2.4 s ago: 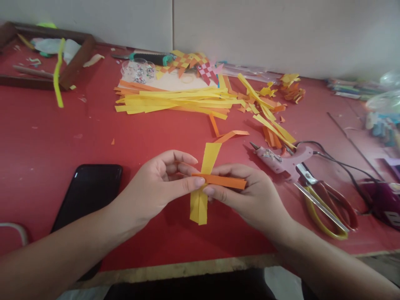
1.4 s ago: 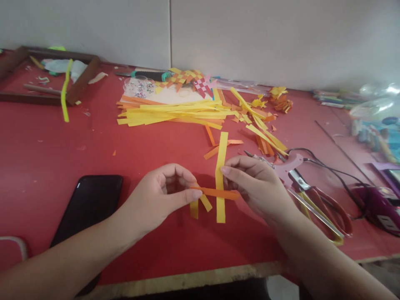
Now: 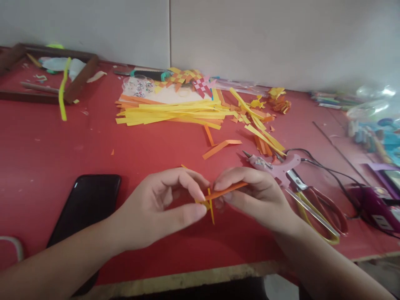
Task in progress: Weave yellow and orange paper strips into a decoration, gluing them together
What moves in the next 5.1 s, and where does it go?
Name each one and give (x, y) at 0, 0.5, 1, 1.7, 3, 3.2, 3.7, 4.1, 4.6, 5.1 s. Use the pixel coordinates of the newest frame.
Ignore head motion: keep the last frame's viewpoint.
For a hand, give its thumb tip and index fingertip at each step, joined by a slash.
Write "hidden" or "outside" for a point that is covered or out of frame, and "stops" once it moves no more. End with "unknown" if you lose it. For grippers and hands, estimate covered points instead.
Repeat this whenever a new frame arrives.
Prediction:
orange and yellow woven paper piece: (206, 198) (209, 207) (190, 181) (194, 184) (199, 198) (198, 201) (201, 202) (201, 201) (195, 188) (198, 199)
folded yellow paper strip: (211, 203) (207, 189) (219, 174) (213, 185) (209, 208) (210, 209) (211, 207) (211, 204) (206, 185) (210, 194)
left hand: (206, 204)/(202, 197) (213, 220)/(204, 198) (197, 183)/(183, 159) (197, 178)/(187, 171) (205, 196)/(203, 188) (206, 195)/(203, 191) (208, 203)/(201, 184) (208, 204)/(201, 183) (205, 189)/(193, 186) (204, 186)/(201, 193)
right hand: (221, 194)/(218, 193) (216, 192)/(207, 184) (215, 171)/(219, 171) (213, 188)/(212, 183) (212, 203)/(205, 199) (209, 201)/(203, 182) (210, 197)/(205, 179) (209, 202)/(205, 179) (205, 189)/(211, 154) (207, 198)/(207, 156)

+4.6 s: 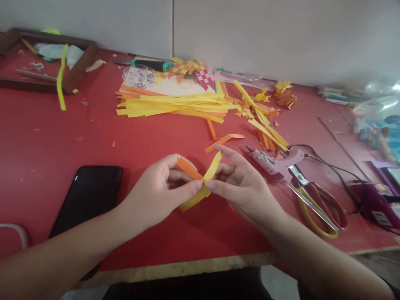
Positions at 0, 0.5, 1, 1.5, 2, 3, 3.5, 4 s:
orange and yellow woven paper piece: (197, 181) (200, 192) (196, 194) (195, 184) (195, 184) (196, 188) stops
folded yellow paper strip: (208, 178) (212, 187) (208, 195) (205, 190) (204, 186) (206, 193) (207, 193) (210, 185)
left hand: (207, 181)/(195, 179) (206, 178)/(202, 185) (206, 202)/(199, 210) (206, 186)/(202, 195) (204, 184)/(199, 194) (204, 191)/(195, 202) (205, 195)/(197, 204) (206, 197)/(198, 207)
right hand: (207, 181)/(213, 147) (209, 190)/(210, 149) (206, 195)/(206, 152) (211, 183)/(218, 140) (207, 190)/(217, 142) (209, 189)/(211, 152) (206, 188)/(209, 155) (208, 184)/(214, 149)

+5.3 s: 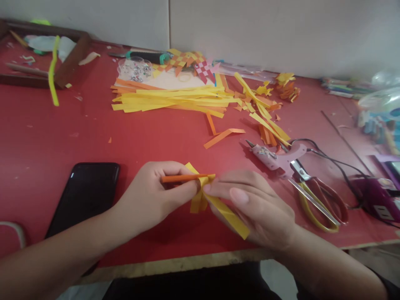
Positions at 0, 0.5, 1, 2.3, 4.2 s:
orange and yellow woven paper piece: (197, 180) (194, 179) (194, 181) (199, 191) (196, 181)
folded yellow paper strip: (219, 207) (219, 204) (213, 215) (218, 231) (214, 218)
pink hot glue gun: (281, 158) (281, 158) (281, 158) (281, 158) (305, 211)
left hand: (198, 185)/(194, 196) (198, 186)/(199, 195) (198, 184)/(199, 192) (200, 196)/(208, 199) (191, 188)/(199, 197)
right hand: (218, 201)/(233, 183) (216, 199)/(214, 185) (205, 233)/(225, 181) (216, 191)/(220, 164) (276, 183)/(265, 184)

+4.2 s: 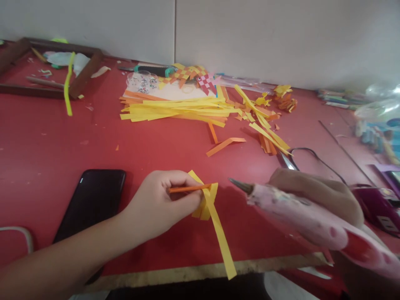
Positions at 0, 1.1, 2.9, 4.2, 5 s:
orange and yellow woven paper piece: (200, 189) (201, 192) (202, 194) (201, 197) (205, 205)
folded yellow paper strip: (217, 227) (221, 228) (216, 223) (219, 195) (218, 206)
pink hot glue gun: (306, 221) (282, 224) (279, 230) (281, 174) (281, 174)
left hand: (195, 196)/(202, 205) (197, 198)/(204, 208) (196, 200)/(203, 205) (203, 204)/(197, 213) (214, 216)/(207, 222)
right hand: (277, 192)/(267, 194) (265, 211)/(264, 206) (276, 208)/(265, 200) (211, 197)/(213, 194) (218, 185)/(215, 187)

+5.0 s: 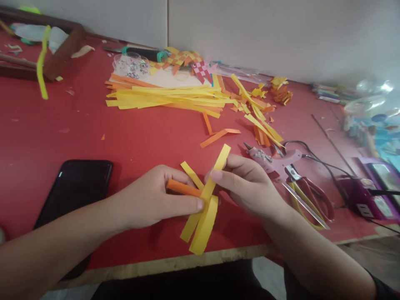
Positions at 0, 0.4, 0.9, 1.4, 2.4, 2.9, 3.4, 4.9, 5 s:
orange and yellow woven paper piece: (196, 195) (196, 194) (196, 199) (196, 200) (193, 174) (194, 180) (194, 180) (198, 191) (199, 189)
folded yellow paper strip: (209, 196) (210, 196) (209, 204) (209, 205) (201, 182) (201, 182) (201, 180) (213, 195) (212, 188)
left hand: (206, 206)/(198, 213) (203, 210)/(190, 212) (203, 215)/(189, 217) (202, 216)/(190, 218) (204, 176)/(206, 181) (202, 181)/(195, 193) (203, 183)/(190, 193) (216, 196)/(204, 201) (213, 191)/(206, 188)
right hand: (210, 174)/(207, 177) (205, 193)/(203, 191) (200, 205)/(206, 209) (202, 207)/(206, 208) (203, 181)/(204, 185) (200, 198)/(209, 195) (199, 200)/(211, 195) (211, 195)/(203, 190) (210, 188)/(207, 187)

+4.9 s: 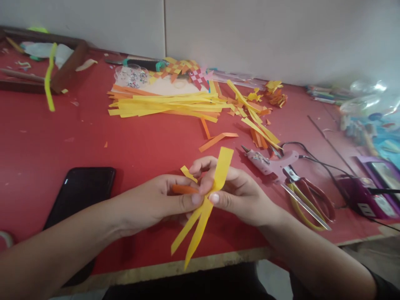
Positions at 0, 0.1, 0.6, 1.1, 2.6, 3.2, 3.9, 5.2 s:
orange and yellow woven paper piece: (197, 195) (198, 193) (198, 188) (200, 183) (191, 161) (172, 154) (170, 154) (153, 134)
folded yellow paper strip: (211, 198) (210, 191) (207, 177) (203, 171) (175, 150) (185, 177) (186, 176) (167, 174)
left hand: (214, 199)/(203, 204) (212, 194)/(205, 191) (203, 190)/(196, 195) (203, 186)/(194, 191) (180, 165)/(181, 166) (157, 153)/(162, 145) (158, 154)/(161, 145) (137, 132)/(146, 128)
right hand: (209, 198)/(201, 193) (208, 191)/(205, 190) (202, 181)/(202, 176) (200, 183)/(208, 189) (208, 170)/(197, 166) (194, 183)/(183, 176) (193, 184)/(183, 177) (169, 184)/(174, 179)

